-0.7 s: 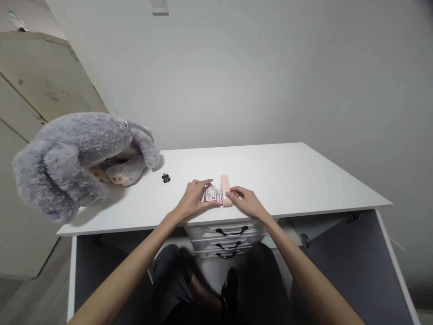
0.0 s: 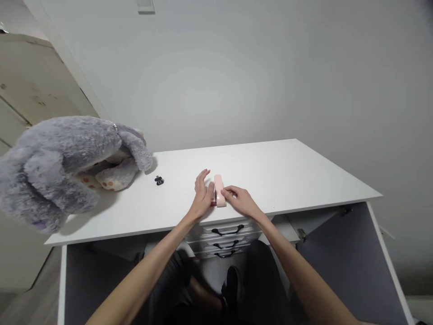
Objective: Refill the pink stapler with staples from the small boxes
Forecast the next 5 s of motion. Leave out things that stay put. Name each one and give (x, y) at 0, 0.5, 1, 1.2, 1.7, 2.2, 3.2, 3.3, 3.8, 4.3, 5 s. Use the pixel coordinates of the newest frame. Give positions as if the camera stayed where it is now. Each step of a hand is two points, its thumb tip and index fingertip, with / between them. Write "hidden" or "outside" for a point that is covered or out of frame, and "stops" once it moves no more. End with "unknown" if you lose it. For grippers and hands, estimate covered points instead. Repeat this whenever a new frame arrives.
pink stapler: (220, 190) (220, 190) (220, 190) (220, 190) (220, 190) (220, 190) (224, 190) (227, 189) (240, 185) (262, 177) (285, 170)
small red and white staple box: (212, 192) (211, 194) (211, 194) (211, 194) (211, 194) (211, 194) (216, 195) (219, 194) (234, 191) (258, 183) (281, 177)
small red and white staple box: (213, 203) (211, 204) (211, 204) (211, 204) (211, 204) (211, 204) (217, 205) (221, 205) (234, 200) (256, 190) (277, 183)
black binder clip: (159, 181) (159, 181) (183, 182) (203, 186) (209, 185) (209, 185) (211, 185) (214, 185) (225, 181) (246, 175) (268, 170)
left hand: (213, 184)/(211, 172) (191, 183)/(187, 174) (181, 190)/(185, 178) (196, 192)/(207, 182) (197, 189)/(202, 175) (170, 190)/(174, 181) stops
right hand: (222, 192)/(221, 194) (222, 192)/(221, 194) (222, 192)/(221, 194) (222, 192)/(221, 194) (221, 191)/(221, 193) (180, 227)/(174, 215) (186, 192)/(198, 182) (189, 191)/(201, 181) (202, 190)/(211, 179) (226, 184)/(230, 175) (247, 175)/(250, 169)

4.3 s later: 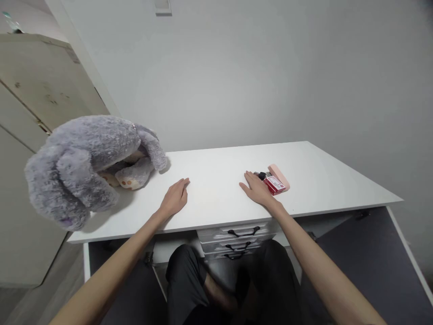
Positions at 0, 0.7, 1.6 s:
pink stapler: (279, 177) (301, 171) (304, 170)
small red and white staple box: (275, 183) (297, 177) (300, 177)
small red and white staple box: (272, 190) (293, 183) (296, 182)
black binder clip: (262, 175) (283, 171) (287, 169)
right hand: (241, 184)/(244, 175) (261, 175)/(263, 169) (266, 173)/(268, 168)

